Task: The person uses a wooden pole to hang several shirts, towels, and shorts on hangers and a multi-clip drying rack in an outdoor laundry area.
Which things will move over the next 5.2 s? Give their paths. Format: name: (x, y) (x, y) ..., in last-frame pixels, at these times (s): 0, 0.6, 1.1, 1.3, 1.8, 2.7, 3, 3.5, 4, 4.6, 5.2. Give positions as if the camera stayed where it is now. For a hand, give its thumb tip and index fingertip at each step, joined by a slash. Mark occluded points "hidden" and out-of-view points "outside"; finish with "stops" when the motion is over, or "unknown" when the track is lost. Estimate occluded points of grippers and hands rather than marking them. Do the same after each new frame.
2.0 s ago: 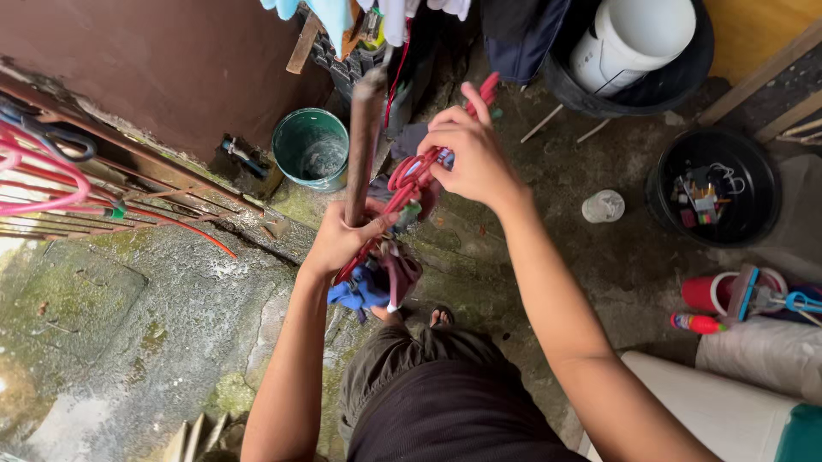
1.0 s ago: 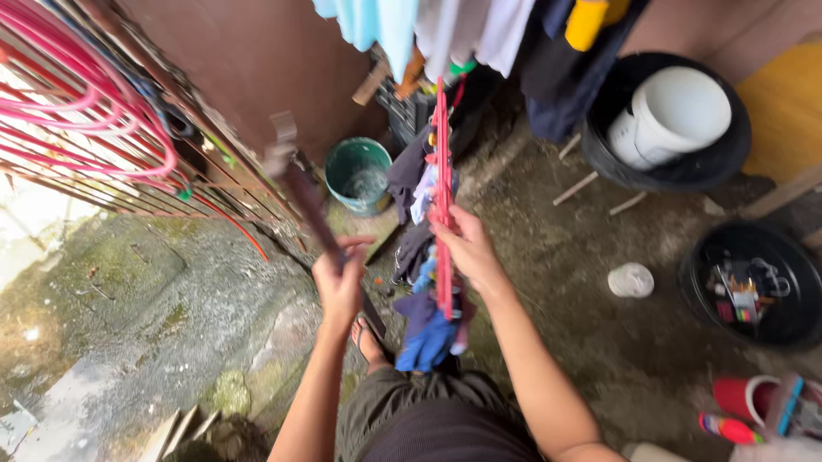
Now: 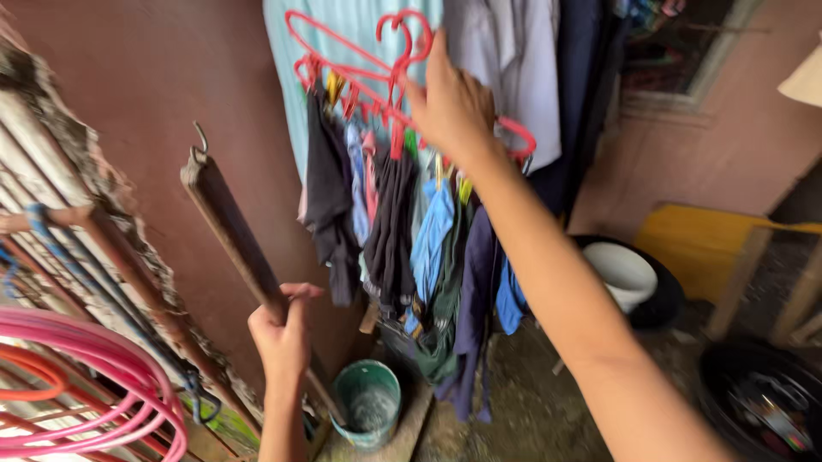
wooden pole with metal hook: (263, 285) (298, 227) (283, 230) (288, 226) (289, 212) outside outside outside outside outside outside
red clip hanger with small garments: (411, 193) (348, 77) (354, 94) (352, 105) (376, 311) (376, 311) (376, 311) (376, 311) hidden hidden hidden
left hand: (302, 291)/(312, 292) (319, 228)/(326, 231) (311, 228)/(322, 237) (309, 217)/(328, 234) (311, 203)/(329, 223) outside outside outside outside outside outside
right hand: (403, 76)/(441, 25) outside outside outside (286, 66)/(293, 49) outside outside outside outside outside outside

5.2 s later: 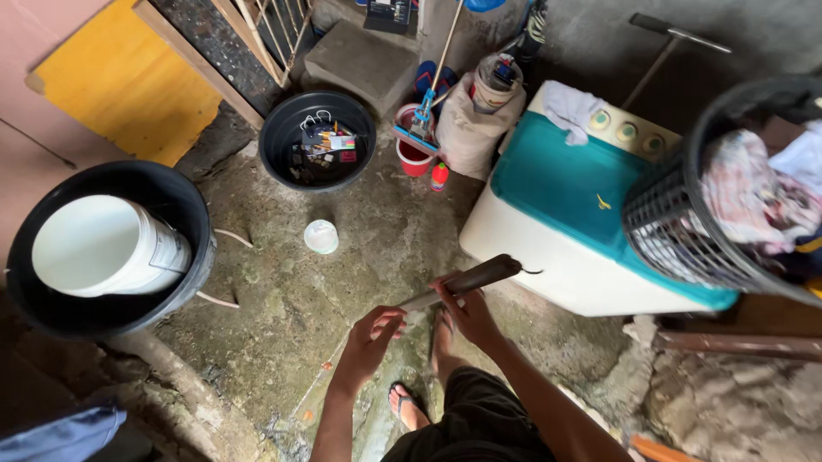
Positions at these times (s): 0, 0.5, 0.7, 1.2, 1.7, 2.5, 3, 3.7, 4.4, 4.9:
wooden pole with metal hook: (452, 286) (454, 206) (458, 174) (457, 112) (427, 51) outside (386, 49) (326, 153) (327, 129) (402, 46)
left hand: (397, 321)/(404, 316) (419, 209)/(421, 209) (447, 179)/(443, 180) (393, 123)/(403, 124) (378, 64)/(385, 71) (393, 12)/(394, 15) outside (300, 117)/(322, 126) (321, 96)/(320, 105) (376, 37)/(372, 46)
right hand: (441, 289)/(435, 286) (447, 199)/(447, 199) (448, 173)/(449, 175) (449, 104)/(452, 103) (421, 44)/(426, 45) outside (394, 96)/(384, 97) (362, 159)/(359, 164) (349, 153)/(339, 159) (394, 44)/(397, 64)

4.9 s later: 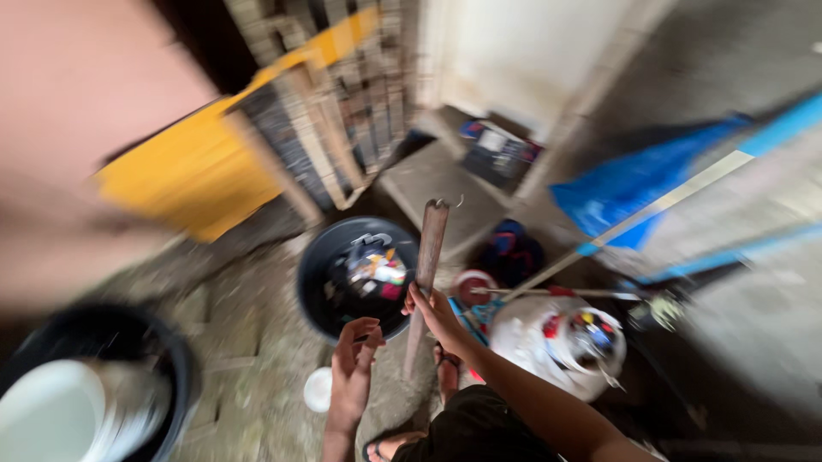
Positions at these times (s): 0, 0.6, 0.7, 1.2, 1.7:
wooden pole with metal hook: (423, 285) (562, 159) (565, 151) (552, 135) (548, 143)
left hand: (376, 333)/(374, 322) (502, 251)/(504, 249) (507, 245)/(509, 247) (503, 232)/(508, 244) (511, 217)/(515, 233)
right hand: (412, 286)/(412, 302) (572, 147)/(540, 174) (572, 131)/(554, 152) (544, 106)/(541, 127) (542, 119)/(536, 138)

